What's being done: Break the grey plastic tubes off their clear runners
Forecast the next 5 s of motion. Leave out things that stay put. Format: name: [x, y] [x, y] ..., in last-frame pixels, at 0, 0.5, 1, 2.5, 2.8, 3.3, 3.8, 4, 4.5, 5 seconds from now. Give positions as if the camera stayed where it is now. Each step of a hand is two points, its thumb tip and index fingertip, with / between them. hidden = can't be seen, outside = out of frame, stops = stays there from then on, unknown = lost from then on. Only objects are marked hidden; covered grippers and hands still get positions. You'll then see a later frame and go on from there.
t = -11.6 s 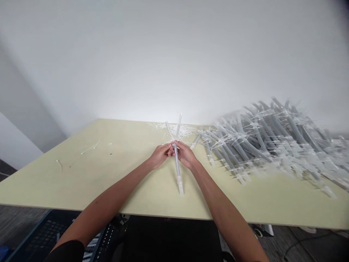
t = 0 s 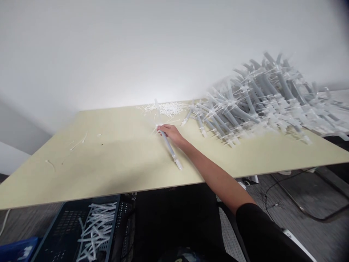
Y-shaped grey tube assembly: [163, 134] [163, 128] [164, 123] [169, 119] [172, 117] [170, 98] [167, 99] [174, 101] stops
white zip tie: hidden hidden hidden hidden hidden [156, 118] [158, 123] [164, 123] [166, 123] [168, 125]
right hand: [159, 127]/[157, 130] [163, 122]/[159, 125] [165, 118]/[160, 120] [170, 115]/[166, 116] [172, 113]/[169, 114] [170, 103]/[166, 100] [165, 117]/[164, 118] [169, 120]/[168, 120] [170, 121]/[171, 122] [170, 121]/[171, 123]

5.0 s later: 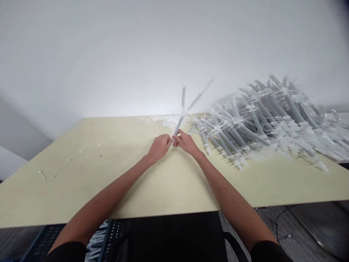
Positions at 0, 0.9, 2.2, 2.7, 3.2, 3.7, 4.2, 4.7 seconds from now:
Y-shaped grey tube assembly: [182, 118] [174, 122] stops
white zip tie: [172, 140] [168, 146] [168, 146] [168, 146] [168, 146] [168, 147] [168, 145] [167, 144]
left hand: [173, 141]/[171, 143] [165, 145]/[165, 148] [164, 145]/[165, 149] [166, 145]/[165, 149] [166, 145]/[165, 148] [167, 145]/[165, 149] [166, 146]/[165, 148] [164, 144]/[162, 146]
right hand: [174, 136]/[176, 138] [168, 146]/[167, 140] [170, 145]/[169, 142] [170, 145]/[169, 142] [170, 144]/[168, 141] [171, 141]/[168, 140] [169, 147]/[170, 142] [172, 143]/[170, 140]

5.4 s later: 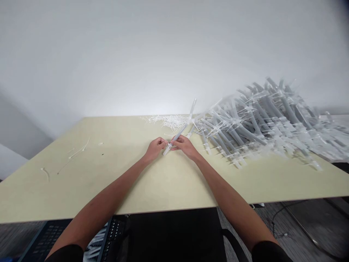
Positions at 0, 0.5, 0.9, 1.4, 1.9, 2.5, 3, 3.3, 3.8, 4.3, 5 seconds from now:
Y-shaped grey tube assembly: [186, 125] [189, 125] [191, 129] [190, 130] [188, 129] [193, 123] [206, 116] [192, 115] [192, 121] [188, 123] [188, 122]
white zip tie: hidden hidden hidden hidden hidden hidden hidden hidden [164, 133] [173, 147] [177, 150]
left hand: [167, 141]/[166, 145] [168, 141]/[167, 143] [171, 143]/[168, 144] [169, 142]/[169, 145] [171, 142]/[169, 148] [192, 143]/[203, 130] [171, 146]/[175, 133] [161, 135]/[164, 132] [159, 136]/[159, 137] [169, 150]/[170, 152] [181, 156]/[176, 153]
right hand: [172, 142]/[172, 141] [173, 139]/[173, 139] [174, 138]/[172, 139] [174, 139]/[171, 137] [174, 139]/[171, 139] [192, 118]/[183, 122] [194, 119]/[188, 124] [182, 132]/[182, 135] [180, 143]/[179, 143] [179, 144]/[176, 144] [179, 144]/[176, 145]

